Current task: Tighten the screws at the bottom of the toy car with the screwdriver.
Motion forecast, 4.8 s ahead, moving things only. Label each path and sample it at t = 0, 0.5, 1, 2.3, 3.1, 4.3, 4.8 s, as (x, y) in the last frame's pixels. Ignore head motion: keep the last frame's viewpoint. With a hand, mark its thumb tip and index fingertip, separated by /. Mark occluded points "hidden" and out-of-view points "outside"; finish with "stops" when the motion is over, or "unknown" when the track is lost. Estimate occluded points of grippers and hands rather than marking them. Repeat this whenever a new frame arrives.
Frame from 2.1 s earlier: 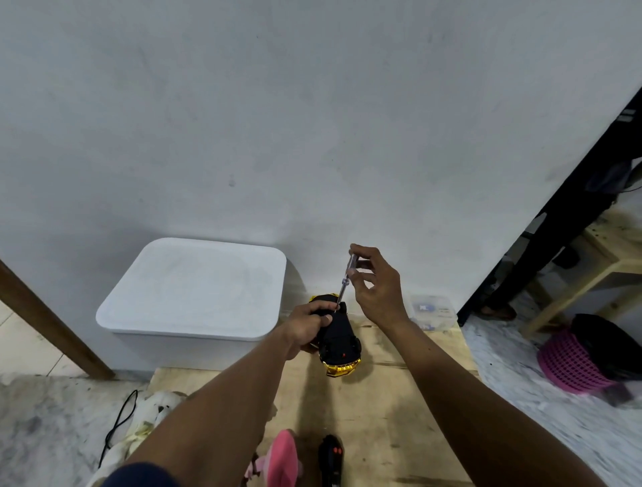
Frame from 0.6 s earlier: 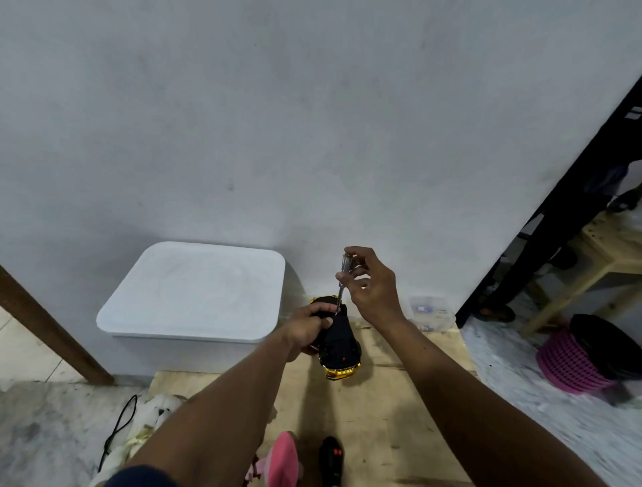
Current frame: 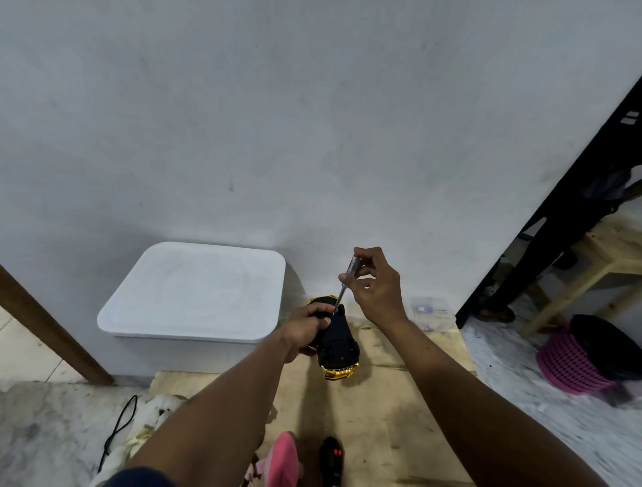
gold toy car: (336, 341) (336, 339) (332, 339) (332, 335) (331, 334) (334, 332) (332, 326)
small clear-handled screwdriver: (346, 281) (344, 279) (342, 280) (338, 277) (338, 275) (339, 269) (339, 268)
right hand: (344, 275)/(355, 253) (343, 272)/(350, 250) (346, 274)/(351, 253) (342, 270)/(344, 249) (344, 267)/(346, 248) (349, 265)/(341, 237) (351, 268)/(345, 238)

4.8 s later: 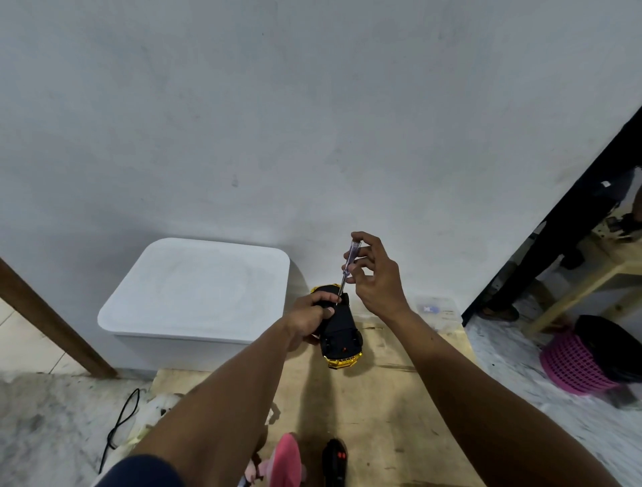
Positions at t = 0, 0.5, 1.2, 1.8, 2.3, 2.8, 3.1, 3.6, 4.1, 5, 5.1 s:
right hand: (359, 270)/(354, 238) (351, 269)/(348, 237) (353, 270)/(350, 239) (353, 268)/(348, 242) (355, 264)/(351, 234) (341, 267)/(341, 242) (342, 265)/(342, 242) (346, 265)/(343, 238) (338, 265)/(338, 243) (348, 265)/(339, 240) (342, 266)/(338, 242)

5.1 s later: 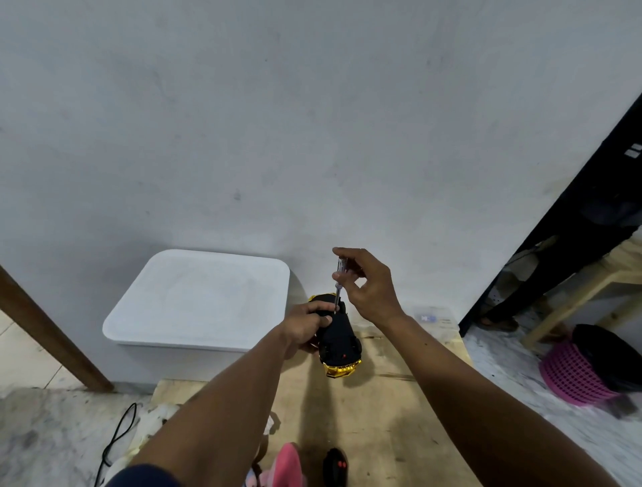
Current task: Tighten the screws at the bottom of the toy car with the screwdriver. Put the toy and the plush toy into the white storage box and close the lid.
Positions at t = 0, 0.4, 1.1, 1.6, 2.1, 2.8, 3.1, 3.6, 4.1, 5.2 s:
gold toy car: (337, 338) (337, 339) (337, 340) (335, 339) (338, 342) (337, 347) (331, 366) (329, 383) (343, 389) (354, 381)
small clear-handled screwdriver: (339, 282) (341, 280) (338, 284) (341, 281) (340, 282) (359, 293) (363, 306) (369, 311) (370, 322) (342, 315)
clear plastic case lid: hidden hidden hidden hidden hidden hidden (318, 312) (318, 312) (318, 312) (329, 306)
left hand: (328, 319)/(339, 309) (328, 320)/(340, 310) (327, 321)/(339, 311) (326, 320)/(338, 310) (327, 324)/(338, 307) (330, 325)/(328, 313) (336, 344)/(330, 331) (359, 371)/(328, 356) (362, 382)/(343, 369) (302, 321)/(305, 305)
right hand: (339, 274)/(336, 250) (338, 275)/(338, 247) (334, 277)/(335, 255) (346, 277)/(341, 250) (338, 280)/(334, 251) (359, 289)/(356, 266) (365, 299)/(363, 277) (371, 304)/(369, 284) (370, 315)/(368, 295) (341, 328)/(337, 311)

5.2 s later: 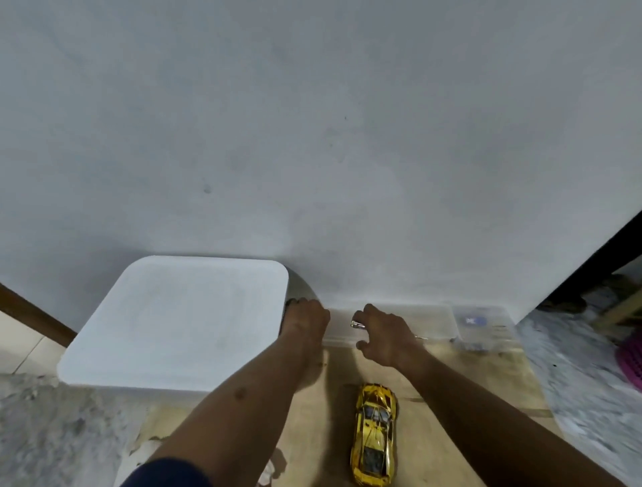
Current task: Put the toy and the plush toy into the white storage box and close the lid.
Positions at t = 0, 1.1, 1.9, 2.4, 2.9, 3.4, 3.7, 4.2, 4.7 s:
small clear-handled screwdriver: (359, 325) (361, 319) (337, 324) hidden hidden hidden hidden hidden hidden
white storage box lid: (183, 321) (183, 321) (183, 321) (183, 321) (183, 321) (183, 321) (183, 321) (183, 321) (198, 320)
clear plastic case lid: (338, 321) (337, 314) (342, 306) (336, 320) (336, 320) (332, 329) stops
left hand: (308, 337)/(312, 315) (306, 318)/(315, 303) (308, 311)/(314, 300) (312, 335)/(318, 312) (311, 343)/(318, 309) (356, 330)/(348, 315) (283, 293)/(279, 284) (126, 302)/(122, 288) (109, 307)/(104, 308)
right hand: (358, 343)/(354, 320) (358, 332)/(356, 311) (344, 342)/(333, 337) (349, 338)/(345, 319) (349, 340)/(345, 322) (379, 331)/(371, 325) (351, 312)/(347, 309) (271, 298)/(287, 282) (263, 304)/(278, 306)

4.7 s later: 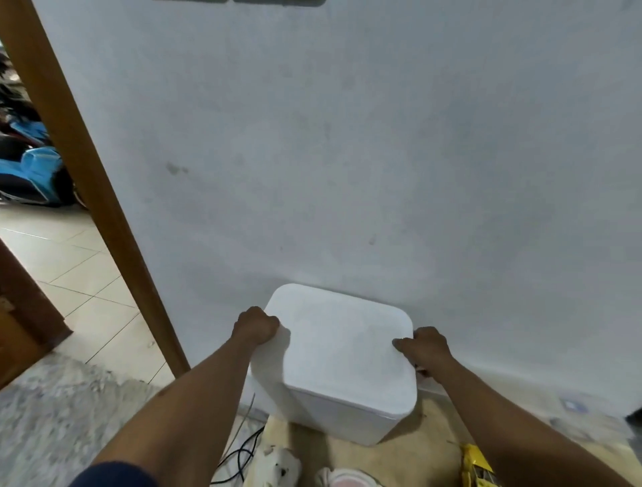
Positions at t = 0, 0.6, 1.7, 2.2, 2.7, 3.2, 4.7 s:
white storage box lid: (339, 346) (340, 340) outside outside outside stops
white teddy bear: (276, 470) (276, 470) (276, 470) (276, 470) (276, 470) outside (302, 375)
pink plush in blue outfit: (348, 480) (348, 480) (348, 480) (348, 480) (348, 480) outside (340, 378)
left hand: (272, 319)/(260, 320) (268, 315)/(265, 316) outside outside outside/(458, 480) outside/(264, 454) (316, 346)/(295, 327)
right hand: (395, 344)/(405, 348) (397, 335)/(411, 339) outside outside outside outside/(350, 477) (330, 350)/(352, 338)

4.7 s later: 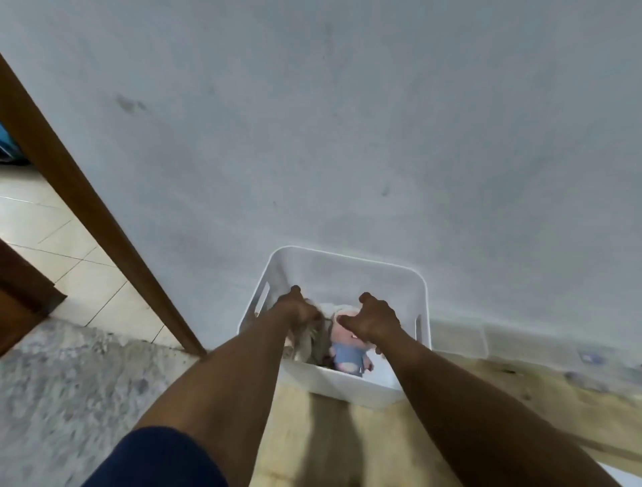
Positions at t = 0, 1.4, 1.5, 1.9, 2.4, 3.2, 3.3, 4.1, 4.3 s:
white storage box lid: (624, 477) (624, 477) (624, 477) (624, 477) (624, 477) (624, 477) (624, 477) outside outside
white teddy bear: (307, 341) (303, 329) stops
pink plush in blue outfit: (348, 343) (347, 329) stops
bright pink fish toy: hidden outside outside (423, 381) (302, 315) (325, 327) stops
black remote control: hidden outside outside (474, 373) (365, 332) (352, 357) stops
left hand: (321, 312)/(296, 291) outside outside (460, 384)/(441, 346) (316, 310)/(313, 279) (393, 313)/(391, 303) (442, 330)/(441, 322) outside outside
right hand: (337, 315)/(359, 300) outside outside (452, 364)/(478, 342) (346, 322)/(368, 309) (452, 305)/(448, 308) (514, 327)/(507, 330) outside outside

